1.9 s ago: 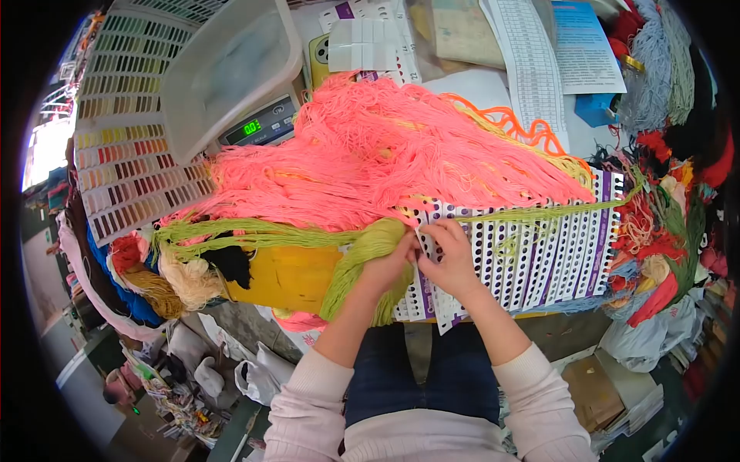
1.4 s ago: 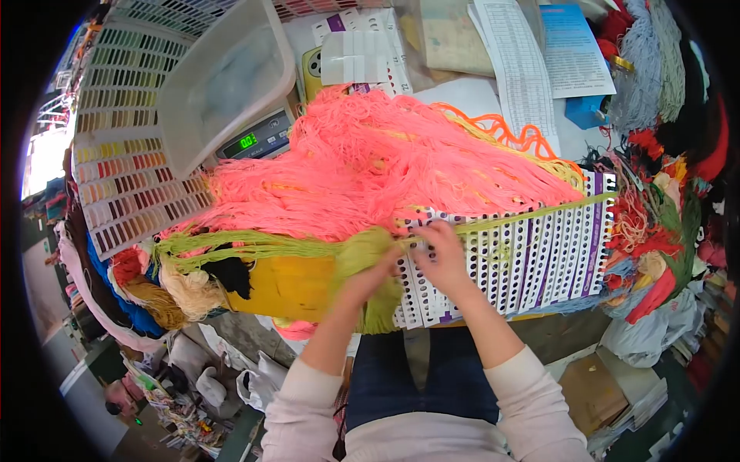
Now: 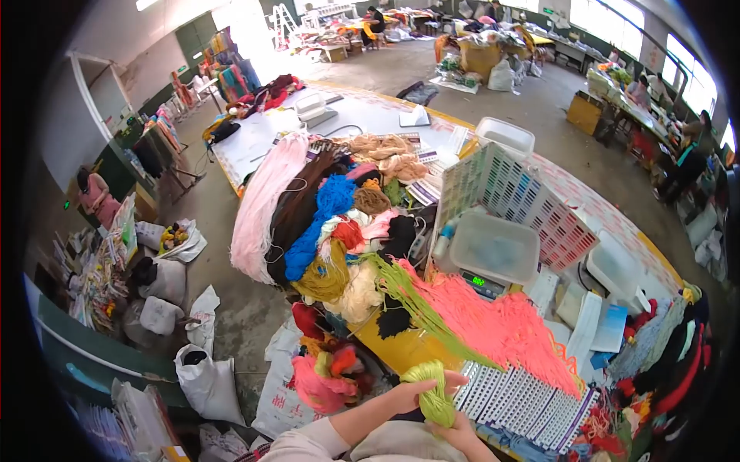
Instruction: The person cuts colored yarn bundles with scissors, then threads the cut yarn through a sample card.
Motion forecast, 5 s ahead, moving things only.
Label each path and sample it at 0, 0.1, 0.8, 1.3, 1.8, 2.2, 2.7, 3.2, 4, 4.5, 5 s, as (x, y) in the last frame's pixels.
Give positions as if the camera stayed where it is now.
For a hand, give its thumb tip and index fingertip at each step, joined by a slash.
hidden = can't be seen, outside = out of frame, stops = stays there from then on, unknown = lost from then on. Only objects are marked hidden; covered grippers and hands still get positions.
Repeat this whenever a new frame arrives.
green yarn bundle: (431, 390) (432, 392) (472, 382) (486, 390) (490, 392) (485, 395) (487, 397) (487, 394) (491, 392) (424, 369) (466, 361)
green yarn strand: hidden hidden hidden hidden hidden hidden hidden hidden hidden (529, 414) (579, 394)
left hand: (435, 377)/(458, 379) (438, 380)/(459, 384) (486, 382)/(504, 387) (497, 393)/(509, 390) (502, 395)/(511, 394) (499, 399)/(508, 397) (495, 394)/(506, 394) (499, 394)/(510, 394) (502, 390)/(512, 393) (389, 326)/(384, 330) (485, 360)/(486, 362)
right hand: (424, 431)/(427, 416) (426, 430)/(430, 415) (492, 401)/(487, 400) (510, 404)/(504, 402) (515, 407)/(512, 406) (508, 409)/(506, 399) (516, 406)/(510, 402) (511, 404)/(508, 400) (511, 401)/(509, 395) (590, 423)/(590, 428) (542, 389)/(543, 387)

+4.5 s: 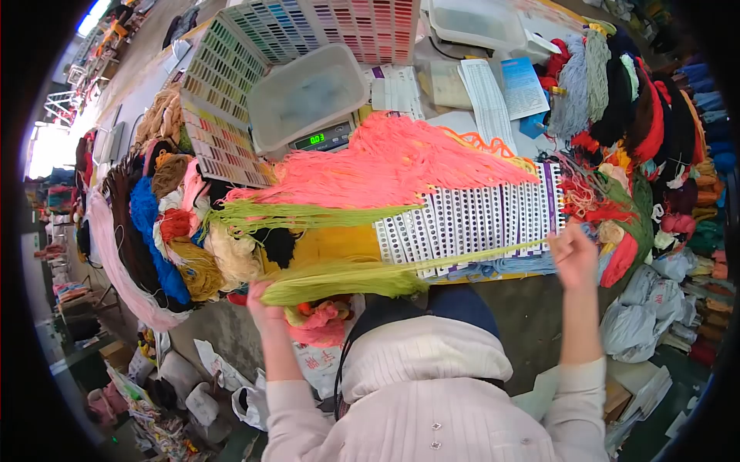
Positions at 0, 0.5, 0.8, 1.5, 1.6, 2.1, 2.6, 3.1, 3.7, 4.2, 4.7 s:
green yarn bundle: (324, 284) (361, 238) (394, 213) (403, 201) (405, 200) (373, 215) (301, 248) (365, 272) (348, 300) (338, 309) (338, 319)
green yarn strand: (480, 254) (532, 186) (503, 182) (499, 185) (496, 184) (442, 200) (361, 200) hidden hidden hidden hidden
white perforated sample card: (431, 234) (431, 234) (448, 238) (443, 241) (443, 240) (434, 238) (434, 238) (434, 238) hidden hidden hidden
left hand: (254, 279)/(251, 289) (384, 218)/(387, 218) (434, 208)/(432, 206) (426, 198)/(429, 199) (423, 199)/(428, 199) (369, 208)/(369, 213) (277, 234)/(282, 227) (364, 258)/(397, 249) (363, 286)/(394, 276) (360, 303)/(385, 291) (349, 306)/(381, 294)
right hand: (571, 229)/(575, 237) (480, 202)/(480, 199) (448, 206)/(449, 195) (447, 211)/(446, 198) (449, 209)/(447, 197) (439, 210)/(439, 195) (439, 213)/(442, 197) (404, 266)/(395, 267) (395, 308)/(388, 305) (377, 317)/(370, 313) (391, 317)/(383, 313)

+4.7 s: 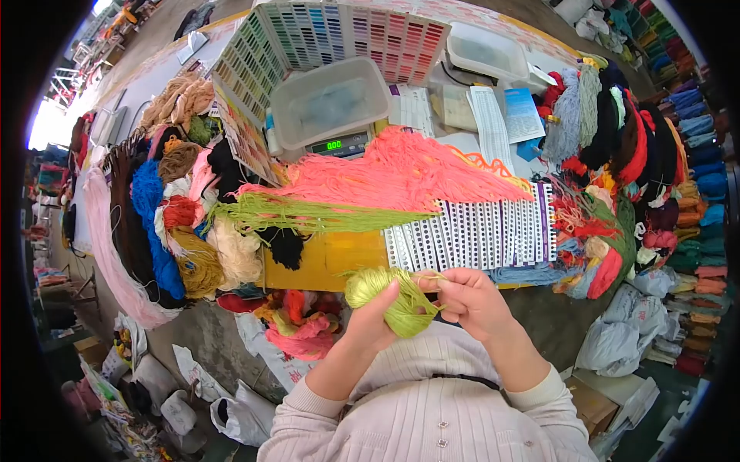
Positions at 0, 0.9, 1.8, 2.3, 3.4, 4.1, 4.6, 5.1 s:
green yarn bundle: (388, 298) (388, 300) (387, 296) (377, 295) (349, 296) (325, 280) (371, 245) (424, 214)
green yarn strand: hidden hidden hidden hidden hidden (481, 260) (566, 185) (512, 195)
white perforated sample card: hidden hidden hidden hidden hidden (443, 244) (443, 244) (456, 250)
left hand: (400, 284)/(426, 275) (406, 289)/(424, 279) (405, 285)/(432, 274) (400, 292)/(414, 297) (378, 293)/(387, 307) (259, 279)/(261, 283) (393, 229)/(398, 229) (456, 213)/(454, 215)
right hand: (442, 291)/(434, 288) (429, 297)/(422, 298) (433, 302)/(426, 297) (421, 306)/(412, 306) (409, 297)/(393, 304) (550, 232)/(554, 239) (516, 203)/(515, 203) (464, 217)/(465, 203)

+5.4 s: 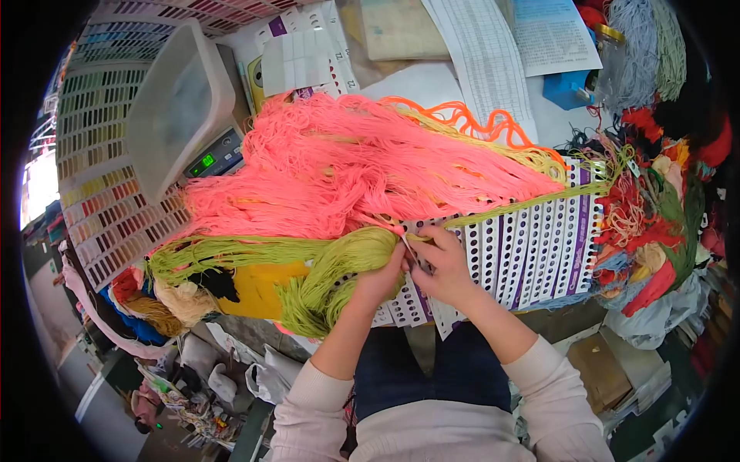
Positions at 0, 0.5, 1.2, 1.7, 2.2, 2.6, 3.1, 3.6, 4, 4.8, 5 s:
green yarn bundle: (345, 263) (349, 261) (203, 361) (241, 450) outside outside outside outside outside outside outside
green yarn strand: (520, 204) (523, 205) (269, 262) hidden hidden hidden hidden hidden hidden hidden hidden
white perforated sample card: (430, 283) (435, 270) (415, 266) (415, 266) hidden hidden hidden hidden hidden hidden hidden
left hand: (403, 243)/(405, 244) (400, 254)/(407, 243) (177, 360)/(184, 346) (229, 455)/(265, 442) outside outside outside outside outside outside outside
right hand: (416, 266)/(412, 240) (427, 245)/(416, 237) (398, 265)/(401, 236) outside/(273, 461) outside outside outside outside outside outside outside

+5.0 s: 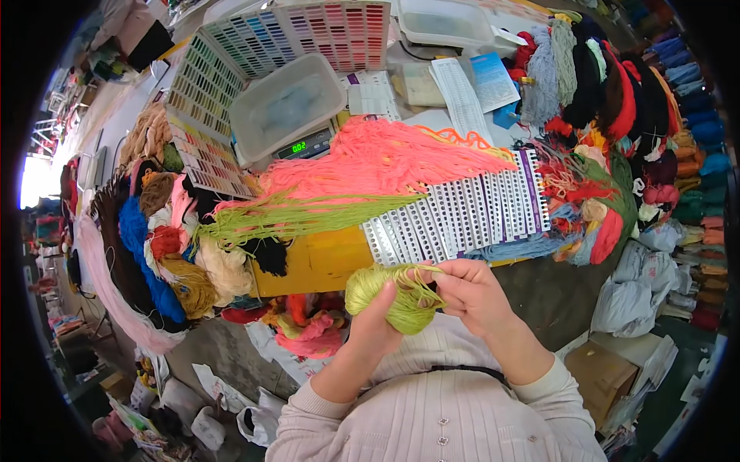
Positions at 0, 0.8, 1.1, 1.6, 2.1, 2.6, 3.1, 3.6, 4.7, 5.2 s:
green yarn bundle: (390, 295) (389, 293) (390, 293) (394, 279) (313, 316) (388, 206) (409, 200) (411, 192) (376, 242) (366, 269)
green yarn strand: hidden hidden hidden hidden (506, 235) (498, 165) (498, 168) (496, 168) hidden hidden
white perforated sample card: hidden hidden hidden hidden (442, 223) (450, 212) (459, 212) (461, 195) (439, 195) hidden
left hand: (390, 283)/(421, 266) (407, 286)/(423, 267) (412, 289)/(423, 268) (416, 269)/(439, 260) (240, 315)/(249, 308) (432, 191)/(430, 192) (440, 192)/(441, 194) (439, 188)/(442, 189) (383, 233)/(405, 222) (385, 259)/(413, 245)
right hand: (438, 282)/(421, 277) (428, 291)/(425, 292) (429, 289)/(424, 288) (448, 283)/(448, 283) (601, 185)/(603, 189) (449, 190)/(449, 185) (449, 203)/(448, 188) (452, 193)/(448, 184) (414, 239)/(410, 243) (420, 260)/(413, 264)

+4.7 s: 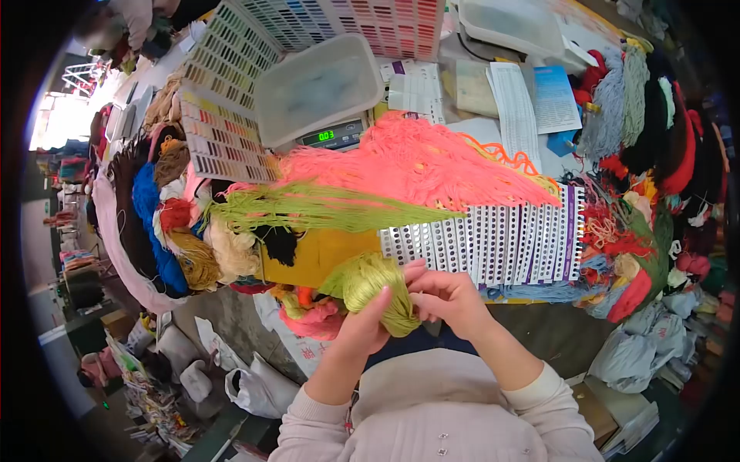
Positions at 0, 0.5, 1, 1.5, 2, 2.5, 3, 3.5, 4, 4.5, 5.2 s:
green yarn bundle: (375, 289) (347, 334) (330, 344) (327, 341) (312, 341) (307, 336) (301, 333) (312, 324) (358, 281) (374, 255) (443, 220)
green yarn strand: hidden hidden hidden hidden hidden hidden hidden hidden (487, 255) (510, 243) (543, 214)
left hand: (383, 285)/(415, 269) (369, 332)/(407, 320) (341, 332)/(386, 320) (310, 320)/(374, 315) (331, 340)/(358, 327) (327, 331)/(350, 325) (320, 338)/(339, 326) (333, 335)/(355, 315) (319, 266)/(331, 263) (350, 233)/(356, 231) (476, 217)/(477, 219)
right hand: (418, 294)/(413, 297) (409, 344)/(399, 345) (384, 351)/(370, 350) (376, 347)/(369, 340) (366, 357)/(354, 351) (349, 352)/(344, 345) (342, 351)/(340, 350) (356, 345)/(350, 338) (545, 250)/(545, 257) (613, 213)/(610, 212) (484, 229)/(488, 208)

